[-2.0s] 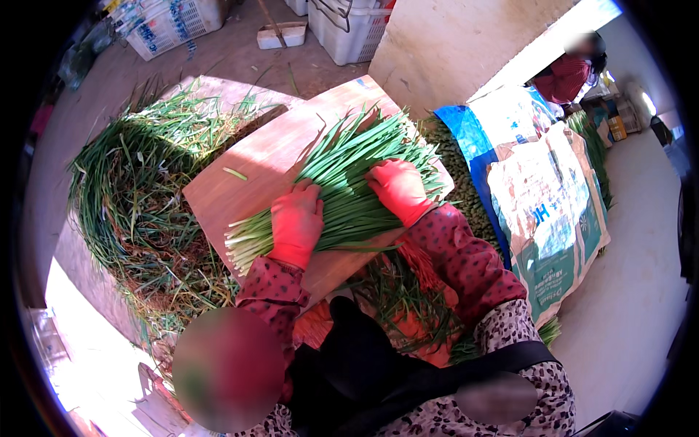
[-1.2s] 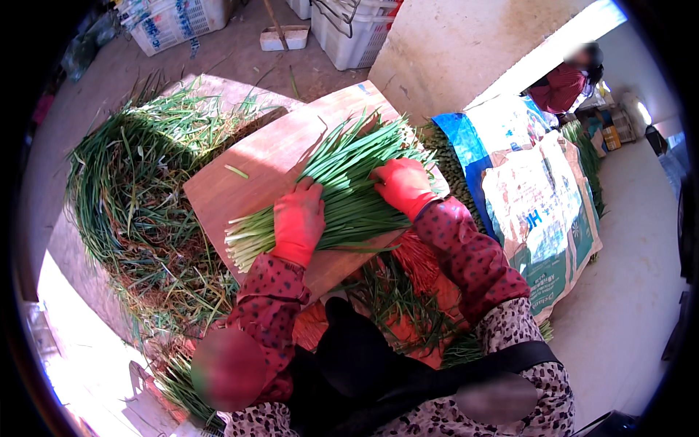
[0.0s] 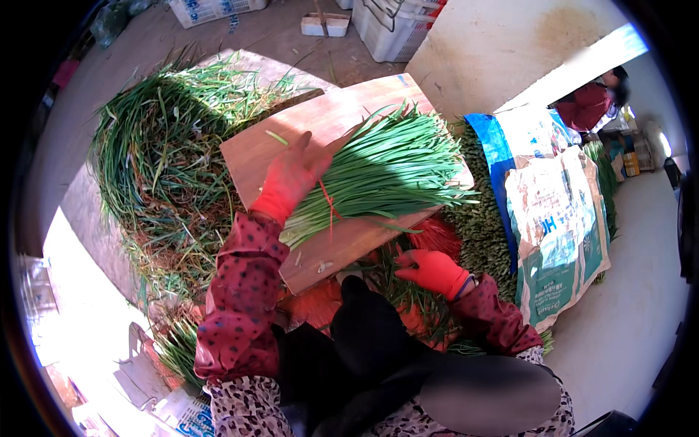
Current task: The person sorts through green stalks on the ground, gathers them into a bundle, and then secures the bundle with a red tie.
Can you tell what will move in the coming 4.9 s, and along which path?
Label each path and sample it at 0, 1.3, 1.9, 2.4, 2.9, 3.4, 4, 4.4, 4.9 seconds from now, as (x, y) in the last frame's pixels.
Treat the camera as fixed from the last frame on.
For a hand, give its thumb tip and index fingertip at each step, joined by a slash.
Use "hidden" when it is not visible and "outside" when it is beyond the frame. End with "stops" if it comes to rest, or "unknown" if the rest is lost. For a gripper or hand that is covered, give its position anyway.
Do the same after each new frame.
bundle of green chives with red tie: (371, 178) (395, 123) (346, 171) (349, 161) (365, 191) (352, 189) stops
left hand: (336, 162)/(315, 137) (333, 177)/(338, 139) (310, 207)/(286, 187) (341, 236)/(311, 183) (315, 237)/(302, 192) (277, 240)/(274, 241) (292, 236)/(289, 235) (279, 246)/(276, 240) (305, 216)/(268, 178)
right hand: (398, 271)/(397, 263) (366, 166)/(361, 149) (352, 239)/(351, 243) (358, 197)/(352, 207) (324, 178)/(321, 192) (318, 160)/(313, 172) (316, 161)/(311, 174) (317, 161)/(312, 174) (327, 174)/(324, 187)

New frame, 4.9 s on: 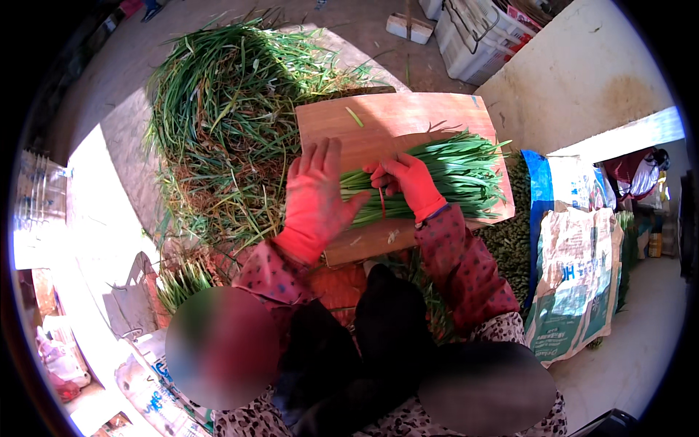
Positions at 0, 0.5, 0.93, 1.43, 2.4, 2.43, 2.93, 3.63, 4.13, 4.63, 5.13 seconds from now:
bundle of green chives with red tie: (408, 181) (427, 185) (423, 191) (431, 187) (429, 177) (428, 180) (427, 175) (434, 170) (430, 170) stops
left hand: (362, 191)/(340, 146) (384, 214)/(370, 170) (383, 221)/(368, 186) (386, 215)/(385, 171) (390, 212)/(371, 166) (398, 210)/(379, 163) (407, 186)/(393, 170) (405, 178)/(390, 164) (408, 167)/(394, 156) stops
right hand: (392, 160)/(385, 171) (405, 180)/(401, 193) (404, 256)/(398, 261) (401, 214)/(396, 221) (371, 228)/(370, 215) (383, 227)/(383, 214) (436, 218)/(438, 208) (435, 191)/(434, 177) (420, 214)/(421, 193) (457, 175)/(458, 174) (472, 163)/(473, 169)

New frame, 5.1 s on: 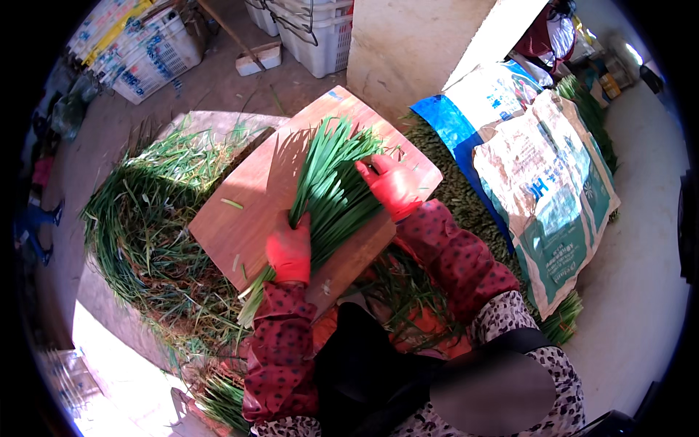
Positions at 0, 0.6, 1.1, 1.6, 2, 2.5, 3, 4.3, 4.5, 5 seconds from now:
bundle of green chives with red tie: (322, 204) (322, 205) (333, 203) (332, 207) (327, 207) (213, 240) (230, 337) (237, 419) (245, 427) outside
left hand: (306, 214)/(290, 214) (308, 215)/(290, 214) (309, 214)/(290, 212) (315, 221)/(290, 202) (314, 233)/(290, 212) (219, 297)/(200, 280) (236, 391)/(211, 368) unknown
right hand: (358, 167)/(367, 168) (355, 185)/(355, 180) (371, 208)/(376, 213) (396, 323)/(389, 314) (328, 248)/(323, 252) (260, 266)/(252, 243) (285, 365)/(276, 326) (289, 423)/(274, 396) (288, 436)/(271, 408) (293, 435)/(276, 405)

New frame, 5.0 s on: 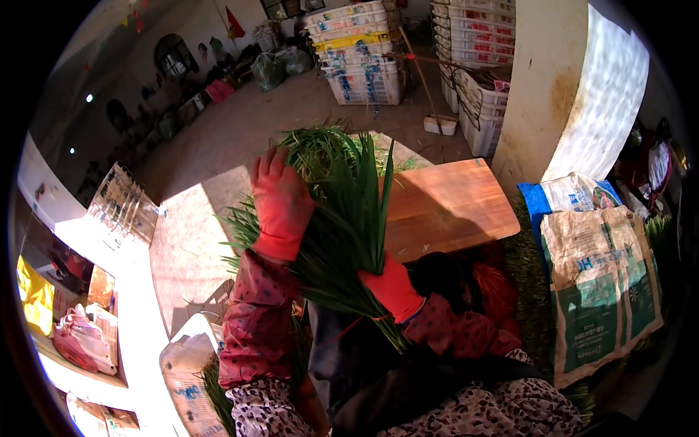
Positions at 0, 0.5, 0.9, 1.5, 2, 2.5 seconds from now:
bundle of green chives with red tie: (339, 251) (362, 223) (370, 228) (394, 238) (397, 234) (428, 233)
left hand: (293, 168)/(289, 167) (282, 282)/(300, 266) (366, 271)/(377, 257) (397, 276)/(378, 250) (363, 237)/(389, 234) (435, 296)/(425, 256)
right hand: (362, 272)/(368, 253) (398, 233)/(386, 224) (403, 225)/(392, 222) (409, 255)/(401, 245) (407, 218)/(396, 226) (445, 222)/(434, 225)

